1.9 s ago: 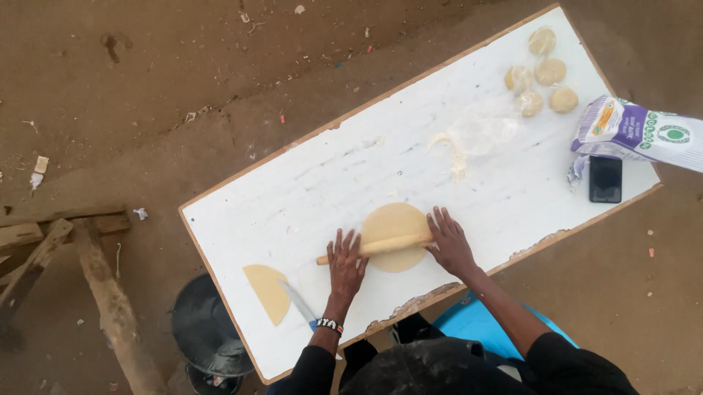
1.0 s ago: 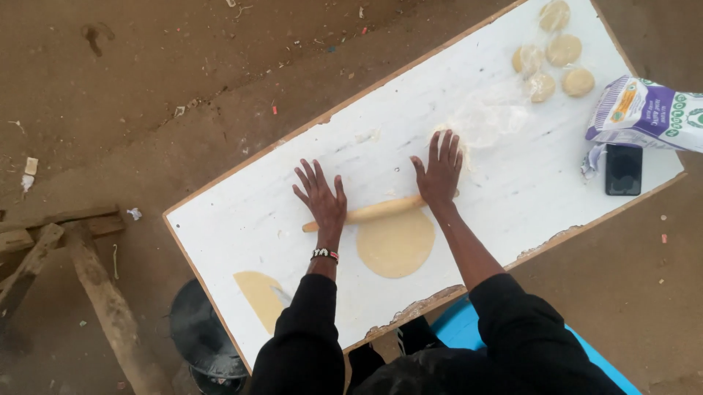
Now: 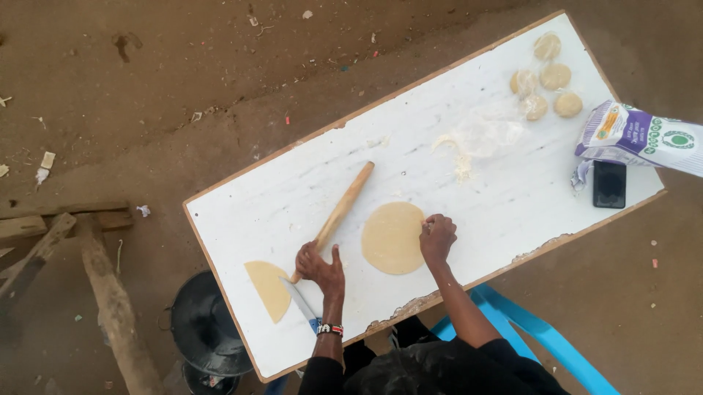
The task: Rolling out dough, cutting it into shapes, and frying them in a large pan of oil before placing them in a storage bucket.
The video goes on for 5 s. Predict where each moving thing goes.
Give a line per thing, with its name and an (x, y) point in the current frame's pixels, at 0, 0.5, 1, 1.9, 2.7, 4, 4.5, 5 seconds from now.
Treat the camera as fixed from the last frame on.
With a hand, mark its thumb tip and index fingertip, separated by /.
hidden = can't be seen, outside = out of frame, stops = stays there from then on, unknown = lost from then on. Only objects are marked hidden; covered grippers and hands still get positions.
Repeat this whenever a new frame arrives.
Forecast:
wooden rolling pin: (334, 221) (329, 218) (329, 218) (332, 217) (371, 220) (308, 245) (222, 276) (281, 223)
flat rolled dough piece: (395, 238) (367, 245) (404, 220) (394, 234) stops
blue-handled knife: (304, 306) (304, 306) (304, 306) (304, 306) (304, 306) (304, 306) (297, 319) (359, 308)
left hand: (337, 246)/(319, 243) (346, 246)/(361, 239) (387, 235)/(383, 215) (332, 234)/(322, 221) (343, 203)/(321, 193) (307, 288)/(307, 289) (236, 310)/(226, 312) (267, 249)/(256, 241)
right hand: (425, 224)/(428, 223) (366, 270)/(370, 259) (429, 230)/(422, 226) (351, 272)/(363, 244) (398, 188)/(408, 160) (362, 259)/(373, 237) (312, 341)/(325, 335) (359, 331)/(369, 325)

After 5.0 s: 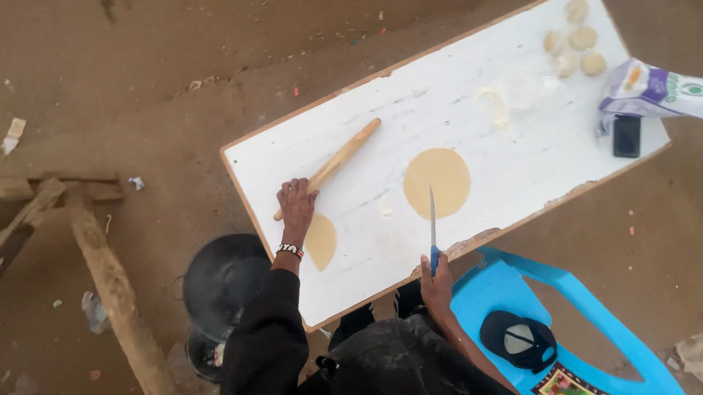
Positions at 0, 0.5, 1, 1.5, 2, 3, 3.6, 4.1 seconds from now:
half-circle dough piece: hidden hidden hidden hidden hidden hidden (384, 198) (339, 223)
blue-handled knife: (433, 233) (459, 178) (450, 169) (433, 192) (404, 243) (507, 168) (504, 185) (504, 185)
left hand: (319, 191)/(306, 184) (382, 165)/(374, 146) (437, 170)/(447, 156) (437, 170)/(445, 159) (432, 169)/(447, 157) (448, 161)/(446, 153) (388, 182)/(386, 181) (319, 222)/(315, 220)
right hand: (427, 260)/(430, 258) (450, 203)/(457, 197) (435, 196)/(447, 176) (412, 229)/(428, 206) (385, 280)/(400, 255) (486, 186)/(505, 168) (464, 160)/(469, 148) (452, 165)/(460, 162)

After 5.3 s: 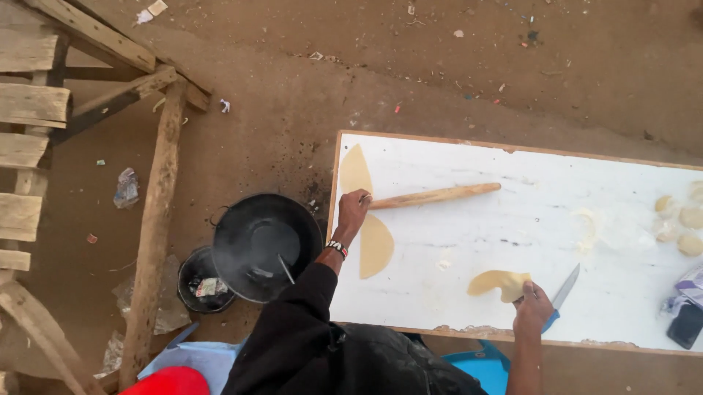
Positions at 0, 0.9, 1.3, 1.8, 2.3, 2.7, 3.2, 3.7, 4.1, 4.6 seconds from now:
flat rolled dough piece: (500, 283) (367, 278) (390, 307) (375, 322) (299, 342) (240, 296) (250, 253) (272, 253) (251, 273) (202, 291)
long metal slotted spoon: (286, 269) (286, 269) (286, 269) (286, 269) (286, 269) (286, 269) (267, 279) (254, 283) (251, 286) (262, 294)
left hand: (369, 196)/(371, 197) (361, 253)/(376, 240) (391, 280)/(394, 270) (350, 307)/(351, 284) (277, 331)/(279, 320) (293, 311)/(302, 315) (278, 314)/(287, 316) (251, 314)/(262, 312) (248, 317)/(259, 316) (263, 326)/(268, 332)
right hand: (528, 281)/(526, 282) (384, 314)/(379, 306) (416, 284)/(389, 284) (407, 299)/(389, 298) (322, 321)/(317, 311) (275, 281)/(275, 275) (276, 242)/(273, 239) (293, 263)/(287, 257) (271, 278)/(274, 281) (261, 318)/(262, 324)

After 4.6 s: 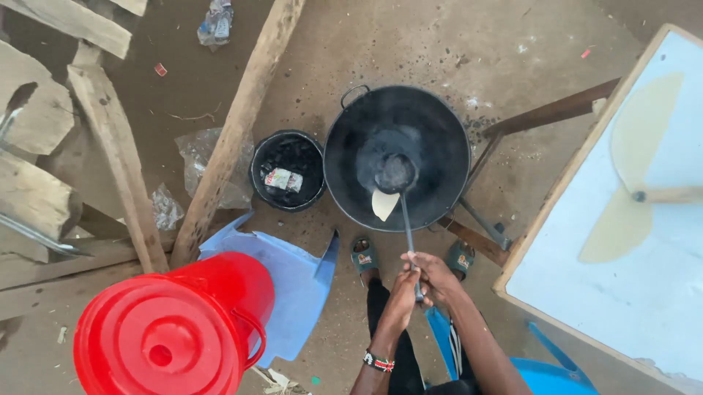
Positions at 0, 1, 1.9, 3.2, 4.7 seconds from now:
long metal slotted spoon: (406, 223) (417, 230) (412, 241) (424, 229) (403, 229)
left hand: (418, 267)/(424, 278) (247, 312)/(218, 318) (248, 313)/(221, 319) (232, 302)/(200, 309) (219, 286)/(193, 294)
right hand: (410, 254)/(403, 260) (432, 293)/(429, 295) (430, 304)/(431, 298) (414, 271)/(405, 270) (382, 265)/(378, 265)

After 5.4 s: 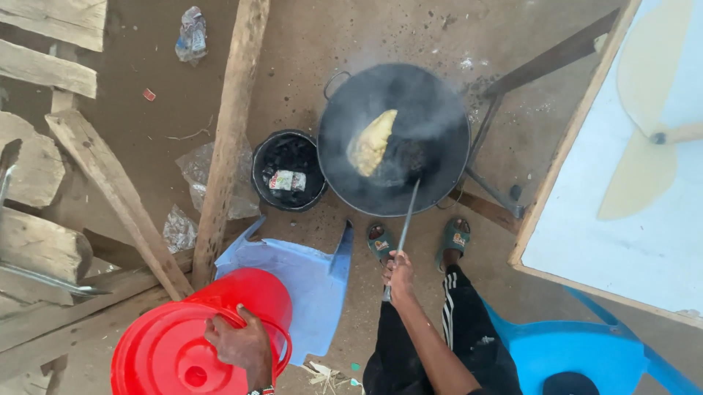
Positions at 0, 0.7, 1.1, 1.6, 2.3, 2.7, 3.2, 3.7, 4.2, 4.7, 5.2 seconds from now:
right hand: (396, 256)/(391, 256) (400, 255)/(391, 252) (402, 254)/(396, 251) (405, 257)/(401, 256) (408, 257)/(402, 256) (414, 264)/(403, 262) (404, 260)/(398, 258) (406, 256)/(399, 256) (410, 258)/(405, 261) (409, 254)/(400, 251) (403, 258)/(394, 256)

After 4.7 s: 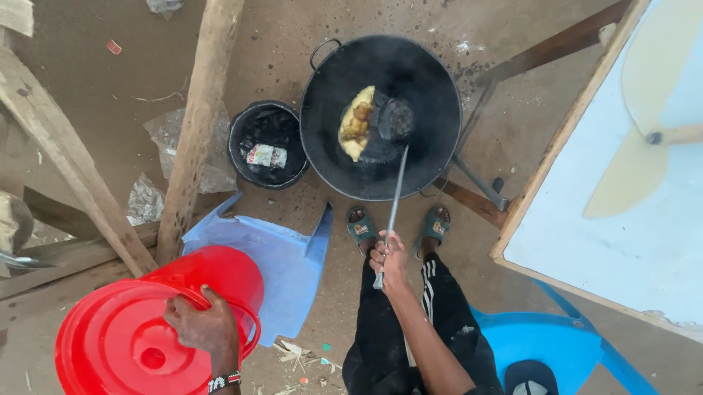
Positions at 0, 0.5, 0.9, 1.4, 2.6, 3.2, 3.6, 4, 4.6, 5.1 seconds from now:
flat rolled dough piece: (356, 124) (356, 124) (347, 114) (349, 115) (380, 122) stops
long metal slotted spoon: (398, 189) (388, 197) (375, 198) (385, 183) (390, 187) (405, 201) (386, 198) (408, 209) (392, 201) (398, 199)
right hand: (391, 238)/(383, 234) (385, 242)/(375, 239) (370, 258)/(363, 256) (375, 232)/(370, 234) (384, 234)/(376, 232) (397, 251)/(387, 249) (391, 239)/(382, 242) (407, 257)/(398, 259) (396, 242)/(388, 244) (408, 244)/(398, 245)

